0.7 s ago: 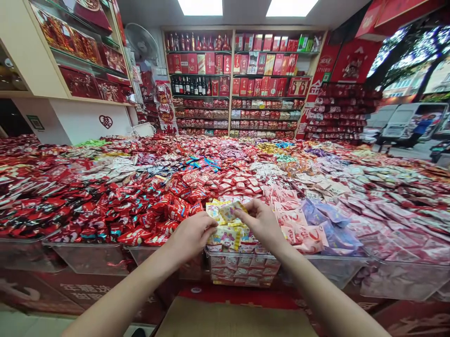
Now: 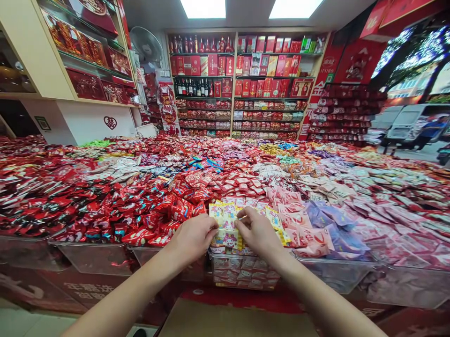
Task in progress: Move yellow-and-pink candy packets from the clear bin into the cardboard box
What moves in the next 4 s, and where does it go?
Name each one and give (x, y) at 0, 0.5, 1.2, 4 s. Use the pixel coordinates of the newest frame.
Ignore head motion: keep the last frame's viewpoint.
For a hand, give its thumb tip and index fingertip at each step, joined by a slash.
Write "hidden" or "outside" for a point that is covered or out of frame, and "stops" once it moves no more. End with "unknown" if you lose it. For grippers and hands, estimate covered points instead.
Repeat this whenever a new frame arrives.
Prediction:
left hand: (216, 230)/(218, 231) (218, 231)/(220, 231) (241, 265)/(245, 239) (244, 306)/(246, 296)
right hand: (239, 221)/(238, 220) (246, 222)/(246, 225) (236, 307)/(230, 290) (268, 333)/(262, 318)

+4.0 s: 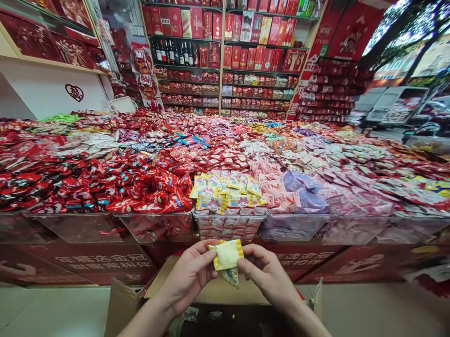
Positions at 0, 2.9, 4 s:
yellow-and-pink candy packet: (229, 275) (209, 254) (238, 270)
yellow-and-pink candy packet: (227, 255) (228, 269) (237, 248)
left hand: (221, 250)/(224, 244) (223, 247)/(221, 246) (240, 258)/(240, 244)
right hand: (238, 264)/(235, 257) (227, 273)/(225, 265) (245, 262)/(242, 255)

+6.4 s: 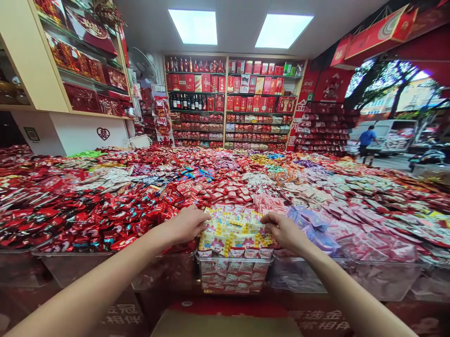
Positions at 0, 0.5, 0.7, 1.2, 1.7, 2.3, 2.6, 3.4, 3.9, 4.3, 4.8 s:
yellow-and-pink candy packet: hidden hidden hidden hidden (231, 244) (253, 212) (261, 216) (223, 219) (231, 222) stops
left hand: (207, 226)/(209, 227) (204, 218)/(209, 220) (209, 216)/(213, 216) (212, 225)/(217, 224) (211, 231)/(218, 229) (214, 233)/(219, 232) (211, 233)/(217, 231) (207, 228)/(210, 229) (205, 217)/(209, 216) (207, 218)/(212, 218) (203, 209)/(206, 207)
right hand: (268, 225)/(262, 225) (268, 224)/(261, 223) (267, 225)/(260, 225) (266, 226)/(259, 225) (230, 242)/(234, 239) (256, 208)/(256, 211) (265, 210)/(262, 212) (221, 217)/(218, 219) (251, 218)/(249, 218) (261, 228)/(260, 233) (259, 225)/(261, 227)

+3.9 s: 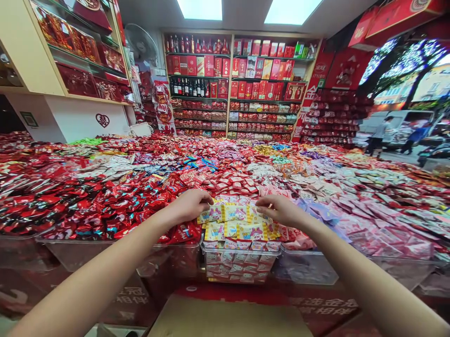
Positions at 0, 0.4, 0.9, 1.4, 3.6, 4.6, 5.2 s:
yellow-and-pink candy packet: hidden hidden hidden (262, 209) (241, 212) stops
left hand: (210, 208)/(213, 207) (211, 209)/(216, 209) (208, 200)/(210, 197) (213, 207)/(220, 197) (209, 191)/(210, 186) (216, 203)/(212, 207) (229, 217)/(232, 206)
right hand: (258, 210)/(255, 210) (268, 220)/(267, 225) (266, 217)/(269, 219) (265, 201)/(266, 198) (235, 202)/(233, 205) (236, 208)/(234, 207) (239, 208)/(237, 203)

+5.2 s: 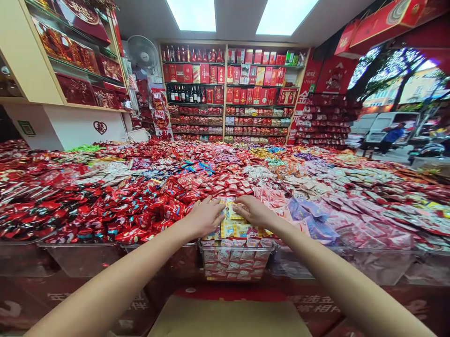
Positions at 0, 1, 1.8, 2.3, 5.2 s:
yellow-and-pink candy packet: (233, 211) (244, 203) (245, 208) (248, 210) hidden
left hand: (225, 217)/(228, 207) (236, 199)/(232, 205) (243, 217)/(242, 203) (222, 206)/(221, 201) (242, 325)/(240, 311)
right hand: (234, 208)/(233, 204) (257, 203)/(253, 196) (249, 201)/(245, 200) (255, 210)/(251, 209) outside/(249, 317)

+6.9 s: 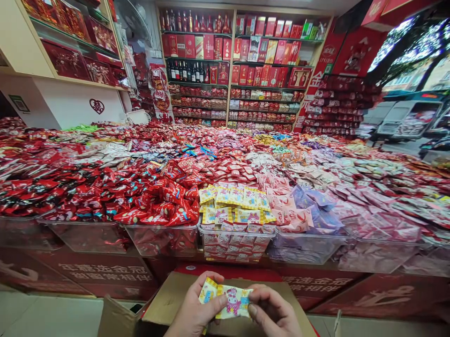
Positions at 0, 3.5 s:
yellow-and-pink candy packet: (234, 301) (223, 283)
yellow-and-pink candy packet: (208, 292) (216, 307)
left hand: (228, 296)/(221, 284) (226, 285)/(229, 268)
right hand: (251, 308)/(249, 300) (231, 273)/(227, 269)

